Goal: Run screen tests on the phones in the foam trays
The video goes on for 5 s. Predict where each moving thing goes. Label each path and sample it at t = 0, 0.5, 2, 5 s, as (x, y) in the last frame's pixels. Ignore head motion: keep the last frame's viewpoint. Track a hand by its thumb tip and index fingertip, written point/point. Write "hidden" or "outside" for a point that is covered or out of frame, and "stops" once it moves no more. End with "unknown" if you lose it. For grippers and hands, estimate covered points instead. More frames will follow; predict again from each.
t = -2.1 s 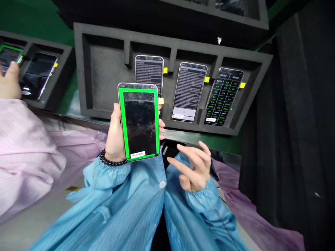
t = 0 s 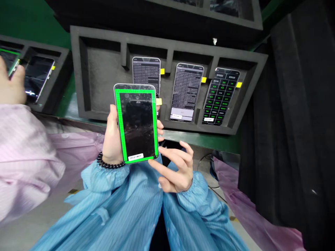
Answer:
handheld smartphone with yellow tab: (137, 124) (136, 124) (147, 131) (142, 131)
left hand: (111, 104)/(158, 107) (110, 104)/(158, 107) (132, 112)/(159, 114) (104, 101)/(142, 106)
right hand: (165, 180)/(151, 162) (167, 176)/(154, 159) (151, 159)/(143, 140) (152, 180)/(140, 160)

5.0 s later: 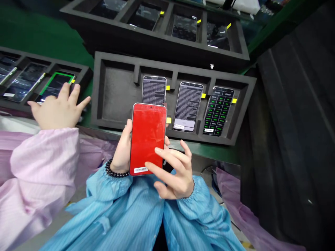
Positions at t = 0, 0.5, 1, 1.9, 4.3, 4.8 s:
handheld smartphone with yellow tab: (148, 139) hidden hidden (150, 140) (171, 170) (172, 171)
right hand: (159, 185)/(147, 166) (146, 189)/(136, 173) (148, 190)/(136, 175) (162, 195)/(147, 170) (193, 130)/(171, 124) (194, 133)/(172, 127)

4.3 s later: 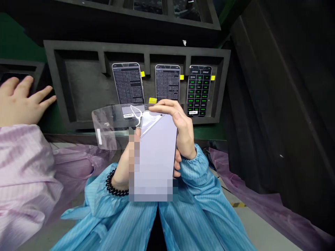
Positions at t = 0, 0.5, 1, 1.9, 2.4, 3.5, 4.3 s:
handheld smartphone with yellow tab: (155, 156) (155, 156) (155, 151) (155, 146) (143, 133) hidden (143, 137)
right hand: (171, 112)/(149, 110) (170, 113)/(149, 113) (168, 109)/(148, 112) (152, 120)/(149, 108) (178, 139)/(164, 136) (141, 182)/(134, 167) (148, 179)/(134, 165)

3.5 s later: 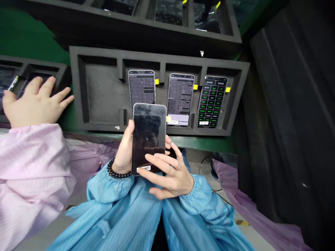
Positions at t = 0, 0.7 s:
right hand: (145, 192)/(140, 175) (154, 191)/(141, 174)

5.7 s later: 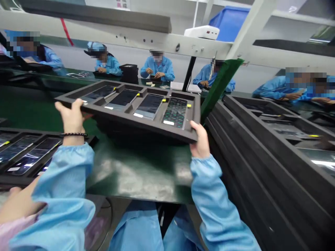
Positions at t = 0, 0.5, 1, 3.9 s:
handheld smartphone with yellow tab: (98, 93) (114, 96) stops
black foam phone tray: (285, 129) (285, 129) (285, 129) (147, 167)
left hand: (83, 99)/(68, 99) (131, 127)/(125, 115) (261, 168)/(278, 142) unknown
right hand: (190, 121)/(187, 118) (179, 144)/(192, 131) unknown

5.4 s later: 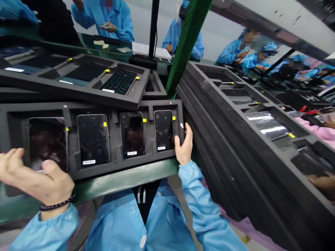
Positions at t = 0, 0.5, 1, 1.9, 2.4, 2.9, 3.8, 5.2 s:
black foam phone tray: (99, 139) (107, 136) stops
left hand: (61, 164)/(30, 146) (145, 134)/(121, 111) (144, 131)/(128, 110) (130, 155)/(121, 139) (123, 148)/(126, 131) (123, 157)/(131, 149) (89, 149)/(86, 131) (80, 155)/(77, 135)
right hand: (178, 136)/(185, 123) (179, 134)/(172, 126) (179, 133)/(171, 127) (169, 140)/(172, 127) (171, 136)/(171, 123) (176, 142)/(171, 144) (136, 130)/(132, 121) (146, 134)/(139, 130)

